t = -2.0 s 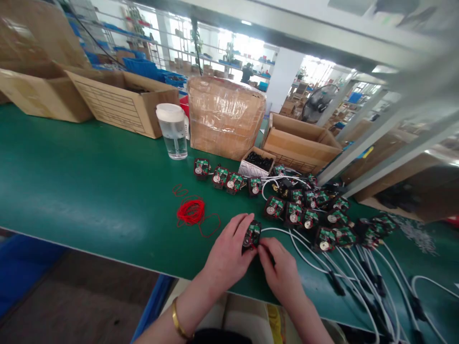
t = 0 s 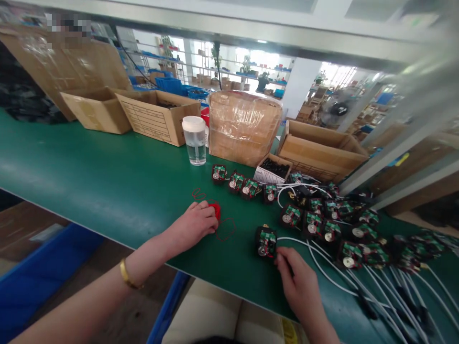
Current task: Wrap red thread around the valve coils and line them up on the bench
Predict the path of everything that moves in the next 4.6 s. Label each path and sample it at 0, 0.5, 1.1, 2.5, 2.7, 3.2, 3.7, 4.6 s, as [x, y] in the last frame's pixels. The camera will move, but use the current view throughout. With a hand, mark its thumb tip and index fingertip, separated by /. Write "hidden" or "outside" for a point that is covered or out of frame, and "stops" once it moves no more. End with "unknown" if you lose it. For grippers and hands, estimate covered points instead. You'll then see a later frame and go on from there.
thin red thread loop: hidden hidden [238, 224] [275, 238] [275, 251] [275, 251] [274, 249] [271, 238]
left hand: [215, 229]/[216, 231] [216, 225]/[219, 230] [236, 213]/[231, 221] [271, 234]/[268, 239] [272, 253]/[272, 250] [270, 250]/[274, 254] [270, 247]/[272, 251] [265, 233]/[266, 237]
right hand: [280, 258]/[274, 255] [282, 258]/[274, 257] [267, 238]/[263, 229] [281, 244]/[281, 249] [281, 253]/[281, 259] [281, 247]/[281, 252] [280, 247]/[280, 250] [279, 240]/[279, 244]

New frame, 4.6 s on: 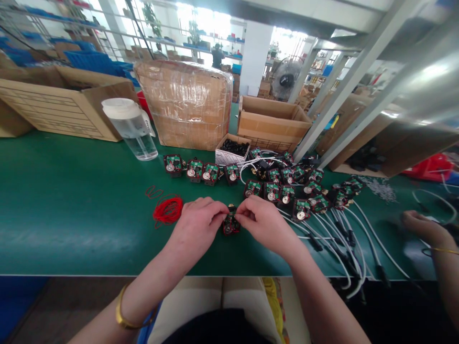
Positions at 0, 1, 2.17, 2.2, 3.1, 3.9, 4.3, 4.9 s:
thin red thread loop: [232, 216] [232, 208] [229, 210] [229, 210] [231, 209] [224, 210] stops
left hand: [224, 214]/[227, 216] [226, 207]/[227, 213] [219, 214]/[224, 210] stops
right hand: [239, 216]/[239, 220] [239, 211]/[238, 216] [238, 209]/[237, 209] [238, 209]/[237, 209] [237, 208]/[237, 210] [227, 208]/[229, 209] stops

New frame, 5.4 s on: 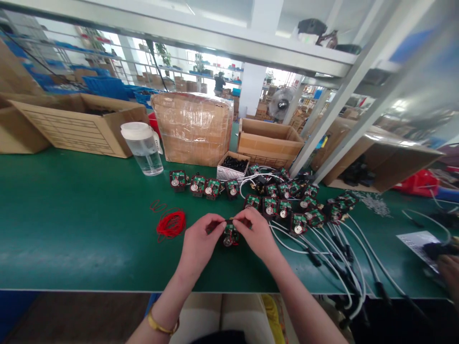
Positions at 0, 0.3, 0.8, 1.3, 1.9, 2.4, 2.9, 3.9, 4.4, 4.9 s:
left hand: [225, 223]/[225, 223] [223, 227]/[225, 221] [223, 240]/[223, 221] [224, 244]/[224, 221] [229, 245]/[224, 221] [221, 247]/[224, 222] [220, 246]/[223, 222] unknown
right hand: [236, 221]/[235, 223] [241, 225]/[235, 221] [244, 243]/[236, 219] [242, 245]/[236, 220] [239, 246]/[234, 222] [245, 245]/[236, 219] [240, 244]/[235, 220] [227, 161]/[230, 160] [226, 159]/[229, 156] [249, 196]/[242, 192]

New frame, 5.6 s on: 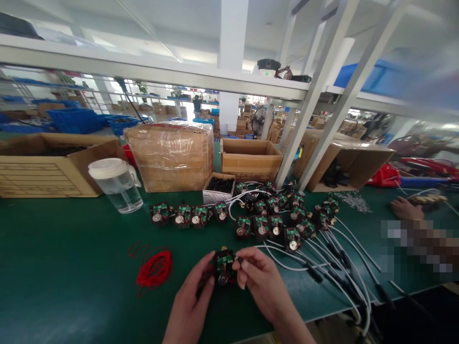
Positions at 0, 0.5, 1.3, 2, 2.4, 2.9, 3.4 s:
black valve coil with green circuit board and white cable: [225, 267] [226, 268] [225, 266] [226, 267] [224, 267] [226, 267] [217, 246]
left hand: [212, 276]/[213, 255] [211, 276]/[214, 255] [220, 286]/[220, 253] [219, 286]/[221, 254] [218, 283]/[219, 252] [224, 285]/[216, 257] [220, 254]/[208, 231]
right hand: [242, 262]/[240, 256] [244, 266]/[240, 259] [238, 271]/[231, 272] [233, 269]/[236, 269] [233, 264]/[234, 269] [246, 276]/[235, 254] [297, 256]/[289, 251]

